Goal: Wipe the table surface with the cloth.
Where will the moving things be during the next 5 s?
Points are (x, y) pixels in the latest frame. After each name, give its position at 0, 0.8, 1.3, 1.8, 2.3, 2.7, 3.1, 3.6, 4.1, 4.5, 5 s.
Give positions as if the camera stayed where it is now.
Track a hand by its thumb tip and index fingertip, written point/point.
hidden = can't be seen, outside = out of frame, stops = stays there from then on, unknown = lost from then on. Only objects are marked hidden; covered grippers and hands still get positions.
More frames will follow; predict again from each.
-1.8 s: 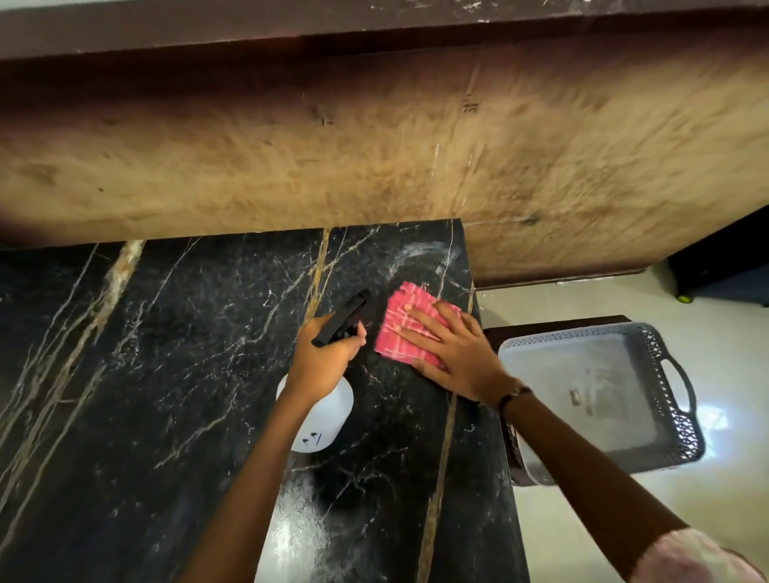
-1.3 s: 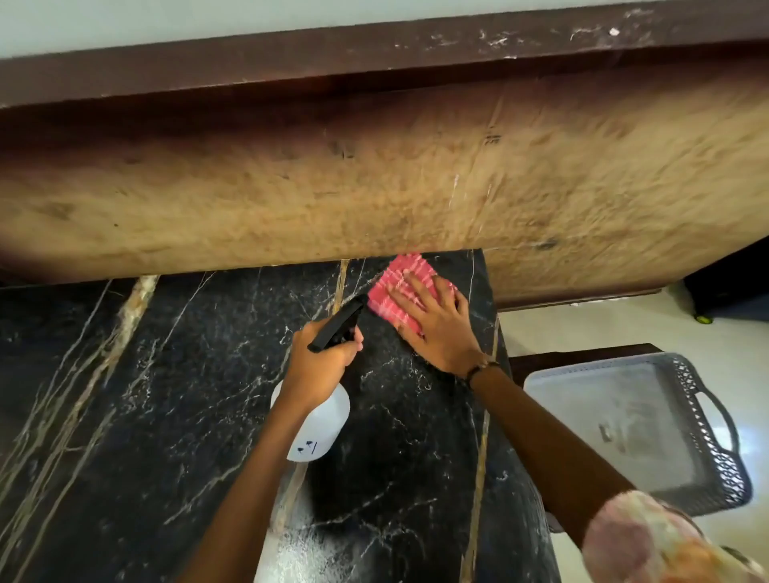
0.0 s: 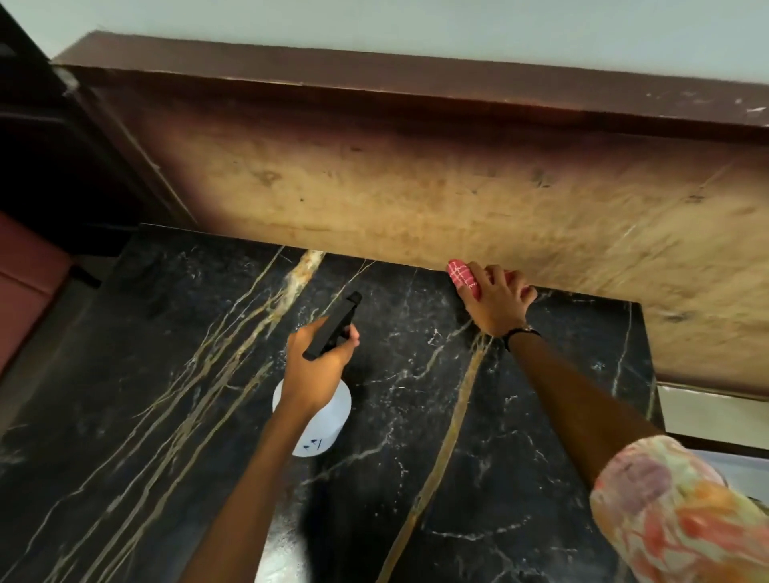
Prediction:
red checked cloth: (466, 279) (204, 238) (123, 241) (83, 318) (110, 246) (58, 338) (66, 315) outside outside outside outside
white spray bottle with black trigger: (317, 403) (49, 367) outside outside outside outside outside outside outside outside outside
left hand: (347, 340)/(358, 342) (96, 307)/(95, 303) (6, 343)/(13, 334) outside outside outside outside outside outside outside outside
right hand: (460, 283)/(472, 264) (194, 249)/(211, 223) (108, 272)/(109, 249) (81, 353)/(81, 323) (91, 273)/(125, 251) (33, 375)/(64, 352) (42, 347)/(84, 327) outside outside outside outside

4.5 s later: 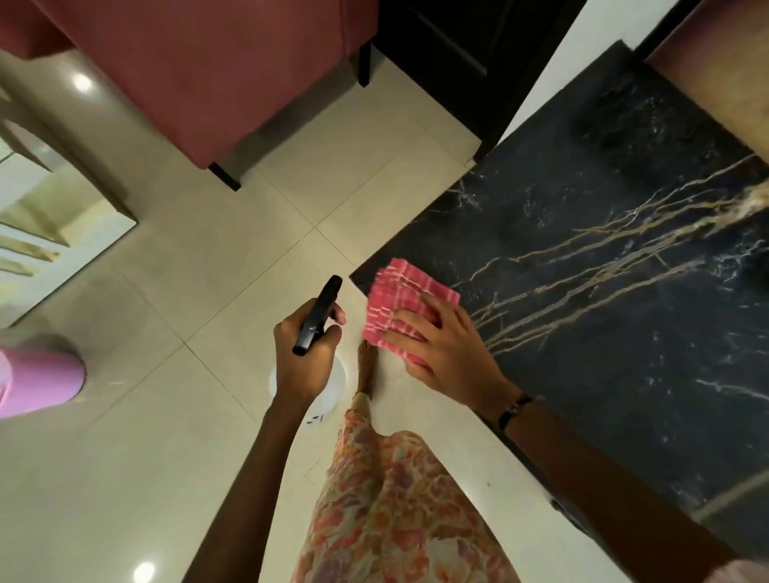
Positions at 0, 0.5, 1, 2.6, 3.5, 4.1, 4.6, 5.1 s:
red checked cloth: (405, 307) (433, 322) (478, 377) outside outside outside outside outside
white spray bottle with black trigger: (309, 375) (319, 445) (325, 467) outside outside outside outside outside
left hand: (334, 333)/(345, 324) (342, 392)/(357, 379) (359, 424)/(372, 419) outside outside unknown
right hand: (405, 359)/(390, 327) (424, 365)/(398, 337) (464, 408)/(443, 381) outside outside unknown

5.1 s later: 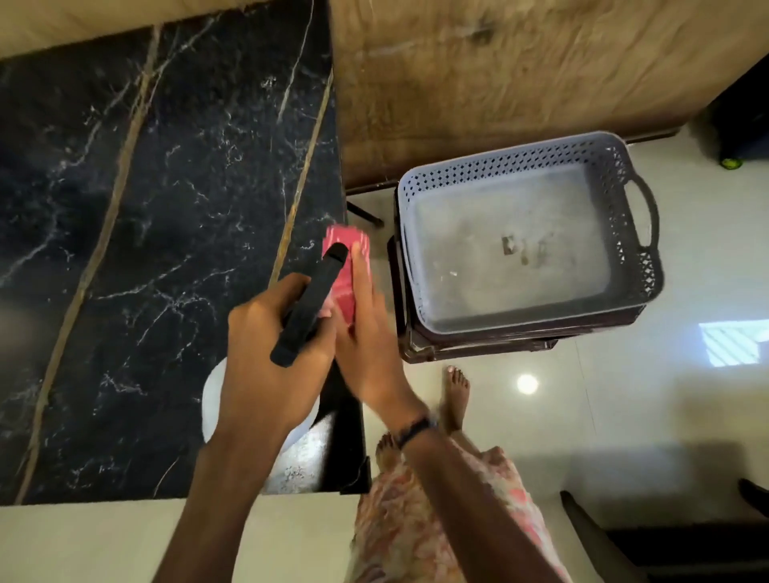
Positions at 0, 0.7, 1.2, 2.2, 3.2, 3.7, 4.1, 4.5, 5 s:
red checked cloth: (346, 267) (340, 179) (323, 31) (253, 120) (180, 280) outside outside outside outside
white spray bottle with black trigger: (267, 391) (303, 190) (292, 173) outside outside outside outside outside outside
left hand: (327, 311)/(325, 316) (347, 136)/(342, 153) (322, 118)/(327, 126) (65, 298)/(77, 309) outside outside outside outside outside
right hand: (327, 294)/(360, 241) (331, 181)/(351, 127) (316, 51)/(328, 1) (195, 170)/(180, 134) (96, 352)/(104, 315) outside outside outside outside

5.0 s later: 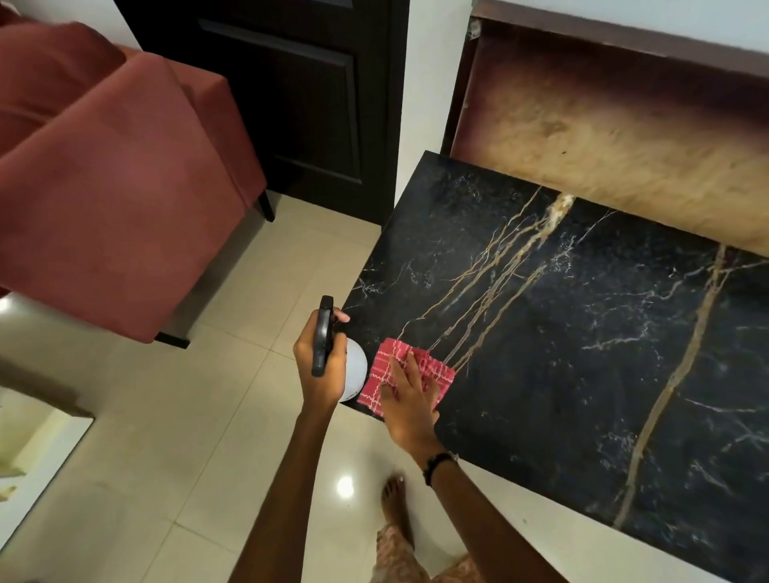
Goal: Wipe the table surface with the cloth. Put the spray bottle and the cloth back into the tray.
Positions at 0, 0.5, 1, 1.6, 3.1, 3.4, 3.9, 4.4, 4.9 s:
white spray bottle with black trigger: (338, 364) (345, 365) (593, 435) outside outside stops
left hand: (338, 330)/(345, 314) (352, 332)/(351, 320) (649, 383)/(650, 362) outside outside outside outside (557, 406)/(559, 394) (394, 375)/(370, 363)
right hand: (383, 381)/(388, 359) (396, 394)/(402, 356) (625, 482)/(636, 380) outside outside outside outside (632, 411)/(612, 396) (439, 396)/(441, 385)

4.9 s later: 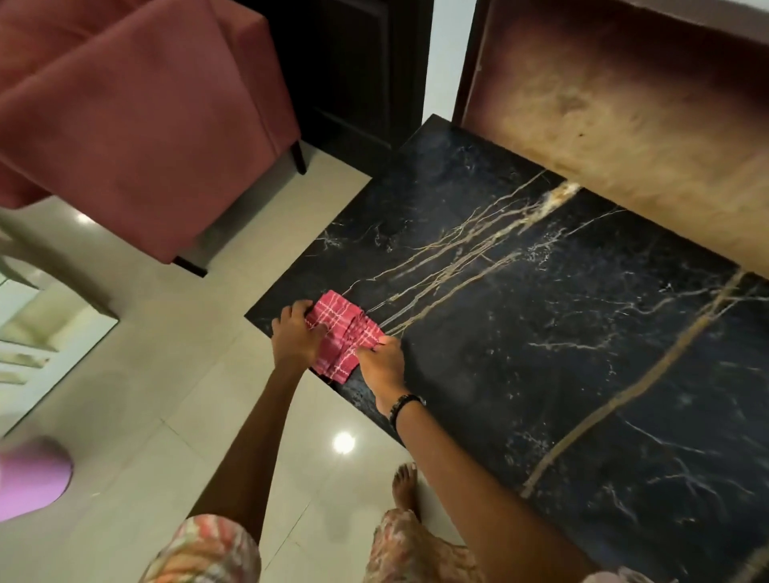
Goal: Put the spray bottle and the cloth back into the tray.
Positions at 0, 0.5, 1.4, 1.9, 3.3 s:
red checked cloth: (341, 334) (356, 334) outside outside outside
left hand: (325, 325)/(309, 310) (350, 315)/(343, 307) outside outside outside
right hand: (359, 354)/(368, 345) (373, 330)/(372, 326) outside outside outside

